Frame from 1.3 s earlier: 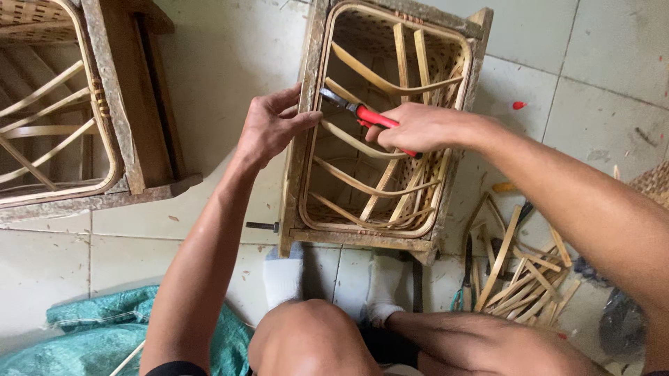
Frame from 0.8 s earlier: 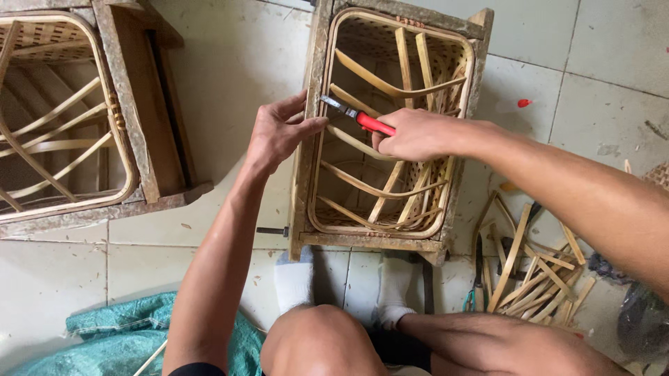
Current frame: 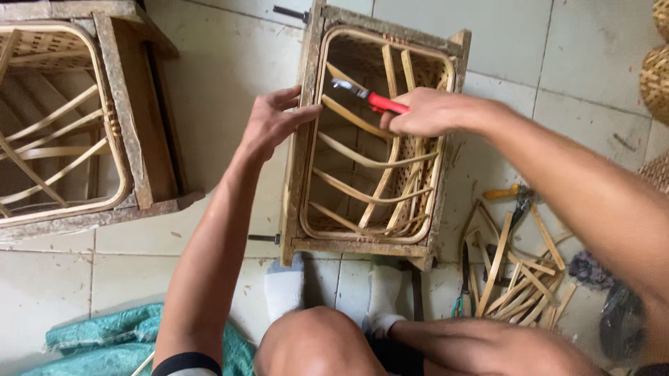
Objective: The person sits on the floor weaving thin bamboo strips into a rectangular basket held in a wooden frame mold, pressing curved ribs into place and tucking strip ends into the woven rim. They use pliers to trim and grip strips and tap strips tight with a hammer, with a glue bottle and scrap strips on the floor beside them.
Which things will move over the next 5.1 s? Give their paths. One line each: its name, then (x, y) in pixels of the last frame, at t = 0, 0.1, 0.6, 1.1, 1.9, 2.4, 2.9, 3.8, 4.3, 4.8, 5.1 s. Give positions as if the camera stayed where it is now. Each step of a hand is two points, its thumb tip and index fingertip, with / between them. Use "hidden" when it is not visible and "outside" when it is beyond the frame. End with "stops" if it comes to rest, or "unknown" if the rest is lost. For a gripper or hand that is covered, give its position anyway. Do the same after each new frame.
red-handled pliers: (374, 99) (362, 97) (355, 98) (381, 68) (372, 55) (494, 159) (445, 262) (418, 274) (474, 226) (408, 66) (369, 53)
wooden mold with ribbed bamboo basket: (376, 136) (375, 138) (372, 136) (374, 137) (371, 140) (355, 147) (335, 145) (351, 139) (366, 139) (373, 136) (374, 135)
left hand: (316, 113)/(297, 89) (319, 108)/(298, 82) (317, 108)/(300, 84) (324, 51)/(322, 51) (323, 44)/(313, 32) (321, 39)/(296, 12) (308, 43)/outside (272, 211)/(266, 209) (282, 179)/(272, 164) (324, 80)/(301, 67) (328, 82)/(303, 65)
right hand: (397, 131)/(385, 127) (388, 125)/(379, 124) (382, 126)/(379, 126) (391, 94)/(381, 101) (380, 79)/(387, 91) (491, 185)/(483, 185) (442, 281)/(438, 276) (409, 300)/(405, 281) (467, 261)/(457, 237) (433, 104)/(418, 98) (393, 78)/(381, 80)

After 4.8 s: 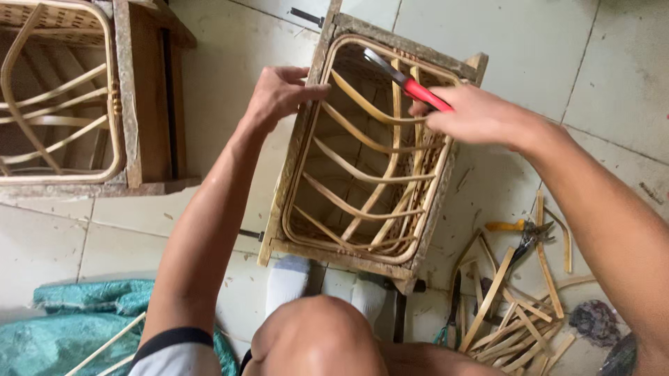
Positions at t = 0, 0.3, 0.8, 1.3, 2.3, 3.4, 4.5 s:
red-handled pliers: (412, 87) (374, 69) (373, 73) (462, 251) (411, 304) (413, 270) (461, 266)
wooden mold with ribbed bamboo basket: (371, 151) (372, 151) (373, 153) (365, 160) (345, 173) (352, 175) (347, 170)
left hand: (326, 90)/(308, 73) (330, 93)/(310, 72) (319, 95)/(307, 83) (305, 267)/(316, 243) (302, 281)/(319, 263) (299, 287)/(337, 269) (305, 280)/(310, 258)
right hand: (432, 129)/(419, 121) (394, 98)/(385, 96) (392, 107)/(409, 113) (451, 266)/(465, 274) (418, 323)/(430, 317) (446, 291)/(425, 263) (453, 280)/(461, 291)

